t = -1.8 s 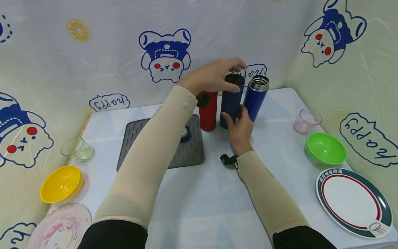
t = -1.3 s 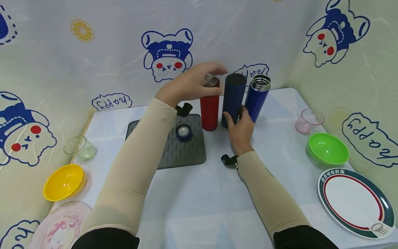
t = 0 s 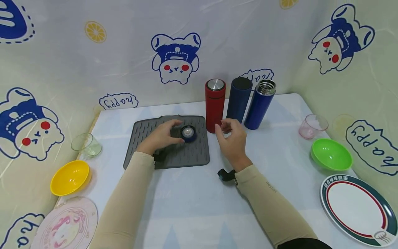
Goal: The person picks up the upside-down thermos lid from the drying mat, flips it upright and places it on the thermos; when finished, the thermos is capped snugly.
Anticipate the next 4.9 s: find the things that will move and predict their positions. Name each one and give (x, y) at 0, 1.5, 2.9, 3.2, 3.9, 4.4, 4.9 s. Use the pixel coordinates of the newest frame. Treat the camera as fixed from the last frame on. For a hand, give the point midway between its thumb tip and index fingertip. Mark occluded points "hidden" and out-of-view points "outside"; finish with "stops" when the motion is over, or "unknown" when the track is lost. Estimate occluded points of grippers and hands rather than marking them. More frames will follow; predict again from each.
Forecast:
blue thermos lid with black top: (188, 133) (185, 134) (195, 134) (196, 134) (195, 135) (196, 133) (210, 118)
left hand: (182, 131) (186, 134) (188, 129) (192, 132) (192, 133) (194, 132) (206, 117)
right hand: (219, 124) (204, 133) (202, 133) (202, 134) (201, 135) (204, 133) (223, 121)

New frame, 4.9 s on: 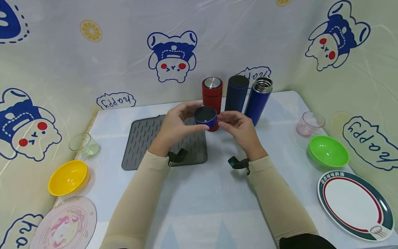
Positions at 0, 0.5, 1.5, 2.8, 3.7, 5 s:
blue thermos lid with black top: (206, 117) (235, 93) (266, 76) (268, 80) stops
left hand: (203, 115) (232, 91) (268, 76) (276, 77) (272, 78) (273, 81)
right hand: (220, 119) (250, 109) (259, 105) stops

